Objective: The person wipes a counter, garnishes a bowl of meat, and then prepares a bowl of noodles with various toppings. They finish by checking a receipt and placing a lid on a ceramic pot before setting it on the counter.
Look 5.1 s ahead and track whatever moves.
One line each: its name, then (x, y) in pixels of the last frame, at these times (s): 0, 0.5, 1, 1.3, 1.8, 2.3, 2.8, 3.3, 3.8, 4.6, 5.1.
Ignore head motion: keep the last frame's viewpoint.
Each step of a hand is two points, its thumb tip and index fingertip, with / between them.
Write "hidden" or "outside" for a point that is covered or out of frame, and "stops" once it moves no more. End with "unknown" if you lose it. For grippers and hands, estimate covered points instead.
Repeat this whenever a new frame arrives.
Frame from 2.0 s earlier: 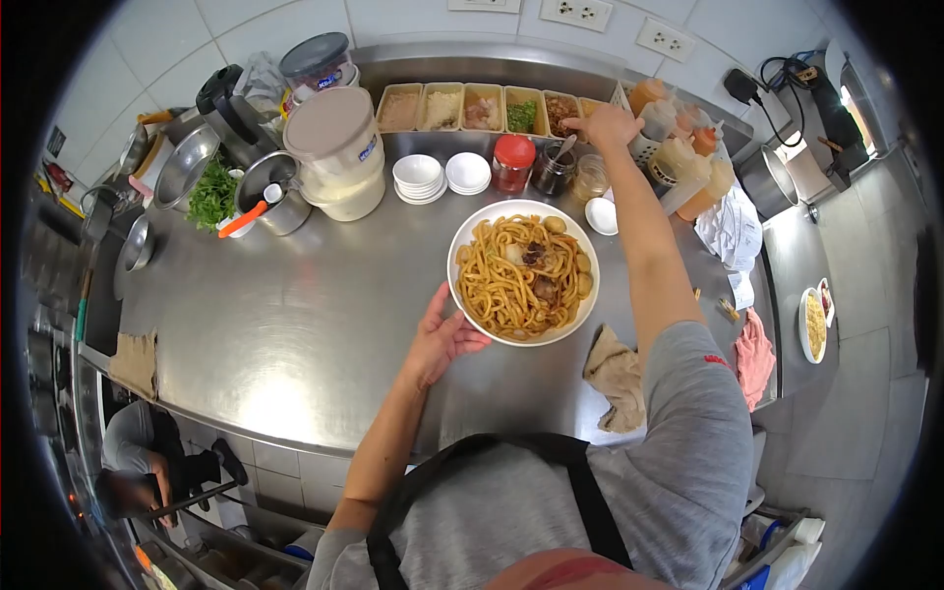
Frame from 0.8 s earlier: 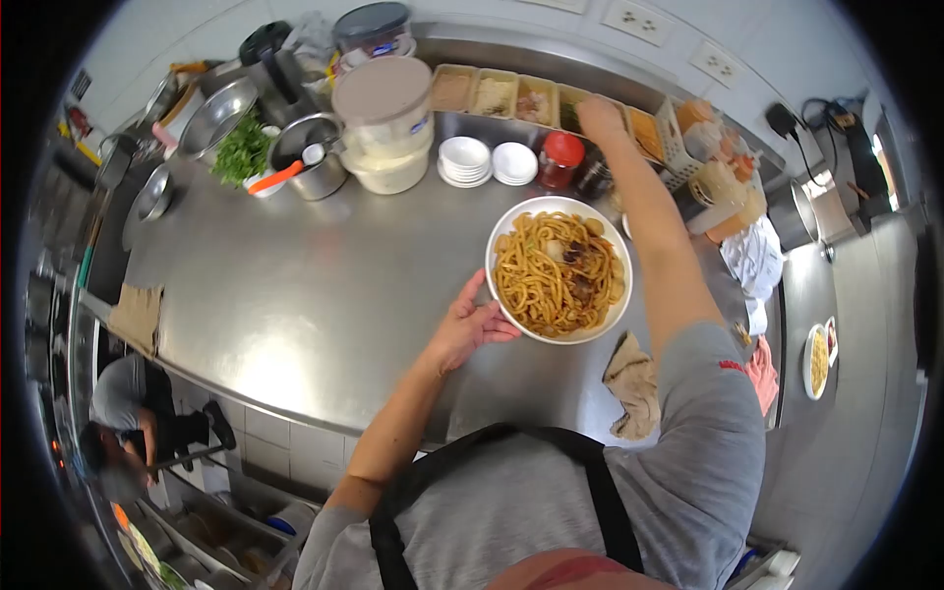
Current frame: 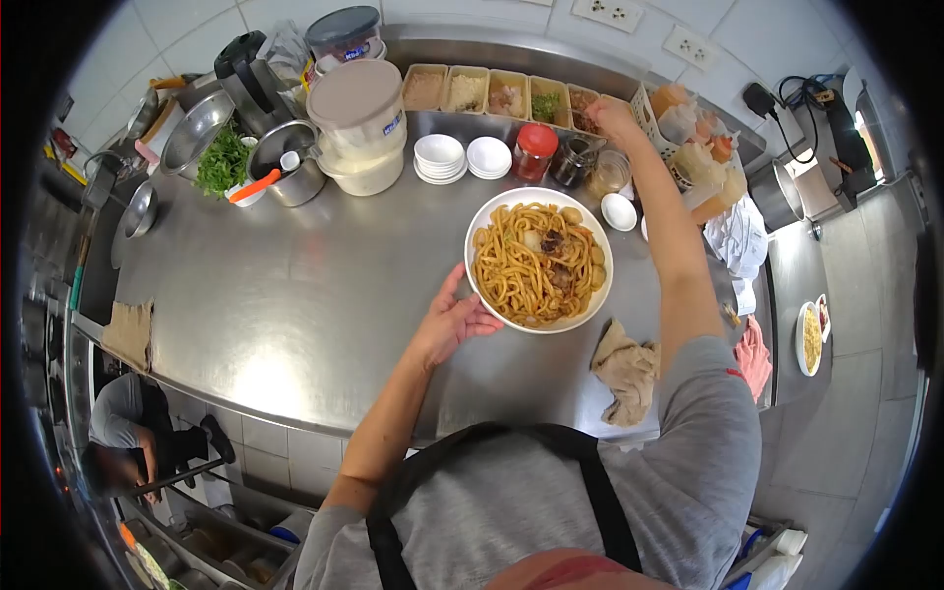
brown wiping cloth: (625, 372) (625, 372) (625, 372) (625, 372) (625, 372) (625, 372) (625, 372) (625, 372) (625, 372) (616, 373) (606, 377)
left hand: (476, 294)/(467, 264) (477, 296)/(468, 263) (477, 295)/(470, 263) (476, 293)/(467, 264) (476, 296)/(470, 264) (476, 295)/(469, 262) (475, 294)/(469, 262) (475, 295)/(469, 262) (477, 293)/(471, 264) (503, 315)/(482, 276) (530, 334)/(506, 309)
right hand: (587, 113)/(582, 115) (553, 106)/(549, 105) (577, 117)/(569, 117) (598, 115)/(590, 112) (625, 241)/(626, 237) (595, 118)/(590, 114) (568, 118)/(560, 116) (589, 110)/(582, 110) (624, 161)/(616, 147) (621, 380)/(634, 363) (607, 354)/(610, 343)

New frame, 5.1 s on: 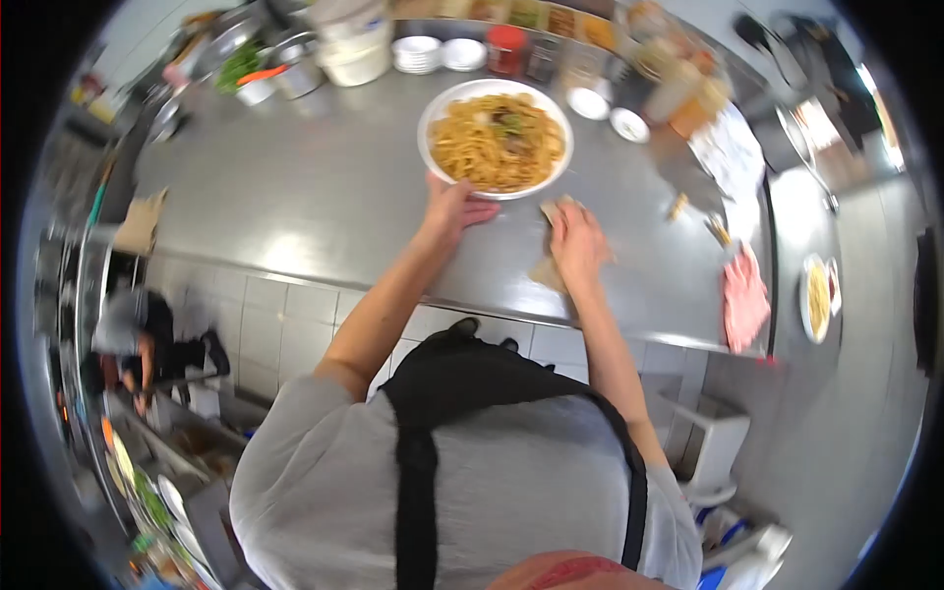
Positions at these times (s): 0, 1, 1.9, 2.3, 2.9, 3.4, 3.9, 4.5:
white bowl of noodles: (496, 139) (515, 198) (763, 260) (779, 225) (804, 218) stops
brown wiping cloth: (558, 245) (634, 198) (603, 199) stops
left hand: (474, 185)/(457, 167) (440, 217)/(461, 193) (749, 264)/(746, 261) (775, 233)/(771, 233) (806, 264)/(796, 256) (810, 297)/(804, 288) (807, 363)/(818, 351) (803, 370)/(812, 353)
right hand: (559, 219)/(563, 209) (588, 208)/(595, 181) (703, 508)/(710, 511) (744, 463)/(746, 462) (815, 347)/(817, 334) unknown

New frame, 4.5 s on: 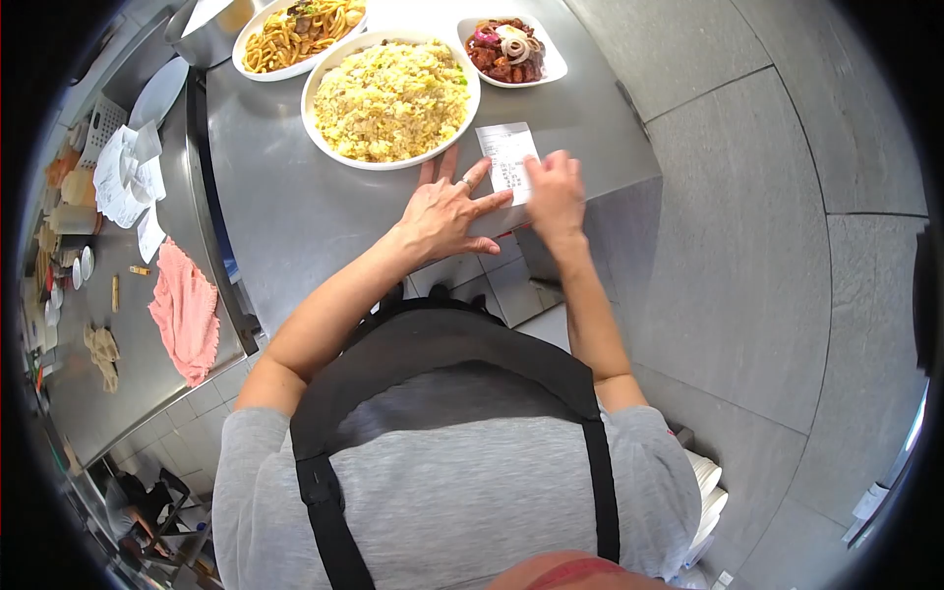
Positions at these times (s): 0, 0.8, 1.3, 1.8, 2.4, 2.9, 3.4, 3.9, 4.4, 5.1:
right hand: (534, 185)/(522, 167) (518, 213)/(499, 185) (515, 211)/(498, 184) (515, 212)/(497, 185) (524, 224)/(513, 194) (526, 207)/(519, 184) (553, 208)/(547, 184) (518, 226)/(501, 195) (513, 227)/(497, 198) (548, 205)/(550, 190)

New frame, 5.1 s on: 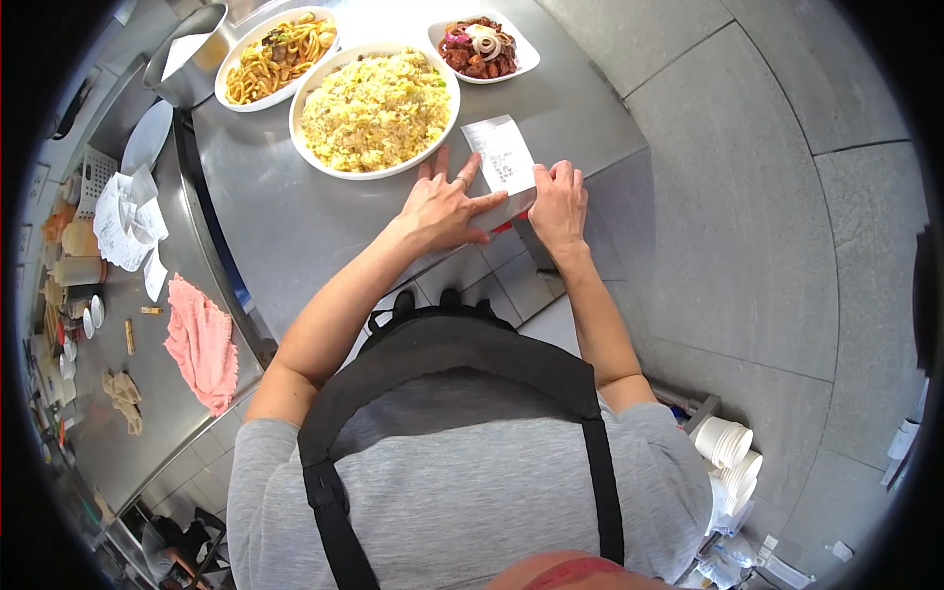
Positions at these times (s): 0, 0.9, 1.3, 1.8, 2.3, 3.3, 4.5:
white paper receipt: (499, 153) (501, 149) (586, 42) hidden hidden hidden hidden
left hand: (483, 238)/(505, 196) (488, 237)/(502, 191) (480, 251)/(496, 179) (481, 249)/(494, 177) (486, 241)/(501, 173) (264, 406)/(266, 397) (241, 409)/(242, 401)
right hand: (541, 190)/(540, 176) (521, 145)/(529, 146) (615, 52)/(625, 45) unknown

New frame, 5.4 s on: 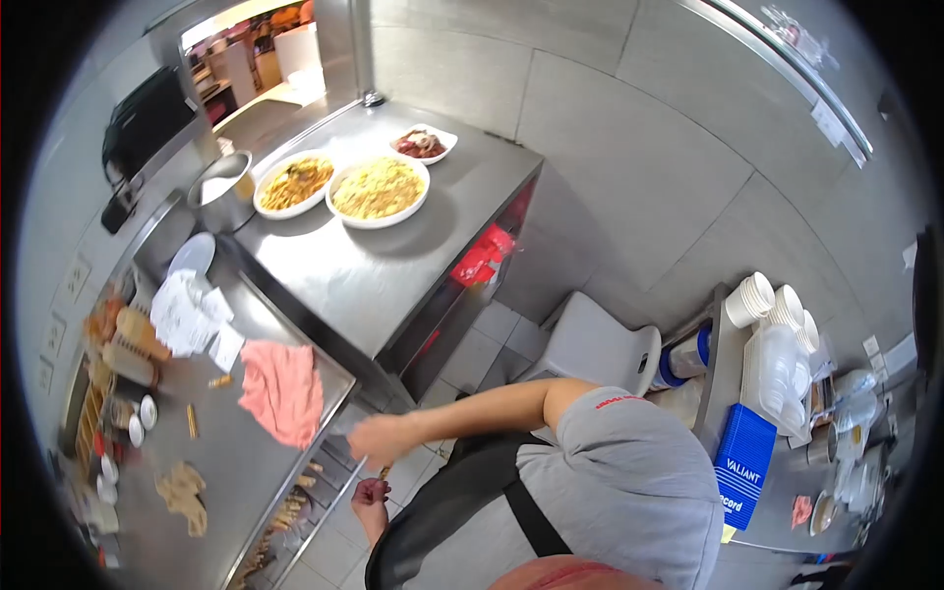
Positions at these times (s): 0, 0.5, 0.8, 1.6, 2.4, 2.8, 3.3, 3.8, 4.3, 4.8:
white bowl of noodles: (295, 184) (295, 184) (295, 184) (295, 184) (295, 184) (295, 184) (295, 184) (297, 164) (278, 153) (270, 141)
small white dish of meat: (422, 143) (422, 143) (422, 143) (422, 143) (422, 143) (422, 143) (390, 129) (333, 118) (316, 115) (312, 110)
wooden clothespin: (385, 471) (440, 226) (473, 120) (453, 127) (453, 127) (453, 127) (406, 105) (345, 95) (324, 91) (317, 92)
left hand: (374, 481)/(376, 484) (390, 306)/(388, 315) (395, 257)/(392, 266) (428, 283)/(417, 256) (438, 317)/(434, 264) (394, 230)/(362, 231) (311, 216)/(298, 224) (294, 190)/(286, 194) (276, 174)/(270, 179) (278, 164)/(277, 167)
right hand: (369, 464)/(362, 452) (426, 244)/(419, 240) (473, 119)/(475, 118) (504, 164)/(524, 160) (557, 255)/(555, 259) (455, 174)/(456, 171) (407, 139)/(406, 136) (351, 124)/(348, 120) (334, 123)/(335, 119) (375, 137)/(367, 145)

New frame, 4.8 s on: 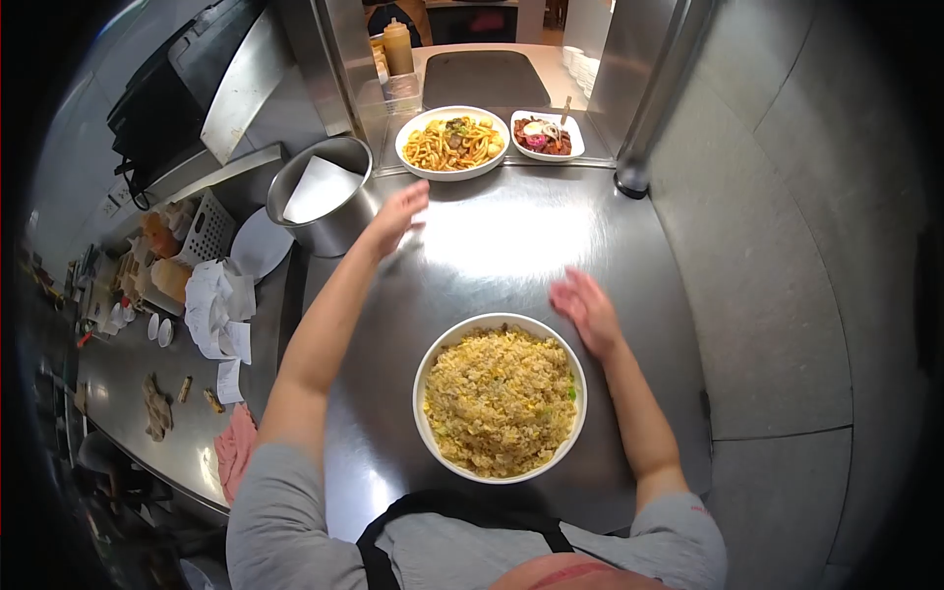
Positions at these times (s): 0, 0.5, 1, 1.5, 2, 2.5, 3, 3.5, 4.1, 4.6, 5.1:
large white bowl of fried rice: (499, 397) (504, 372) (546, 216) (500, 213) (500, 213) (500, 213) (500, 213) (500, 213) (500, 213) (500, 213) hidden
wooden clothespin with dark marking: (212, 401) (212, 401) (212, 401) (212, 401) (217, 421) (209, 419) (209, 419) (209, 419) (209, 419) (209, 419) hidden
left hand: (421, 202)/(425, 196) (412, 447)/(419, 380) (280, 507)/(255, 475) (206, 399)/(185, 384) (213, 408)/(206, 382) (175, 370)/(158, 339) (186, 323)/(181, 291) (189, 459)/(190, 449) (240, 529)/(248, 531) (248, 511)/(256, 515) (272, 543)/(285, 532)
right hand: (581, 281)/(568, 272) (535, 438)/(515, 437) (575, 268)/(560, 267) (507, 406)/(507, 398) (436, 523)/(438, 516) outside (363, 582)/(361, 584) outside outside outside outside

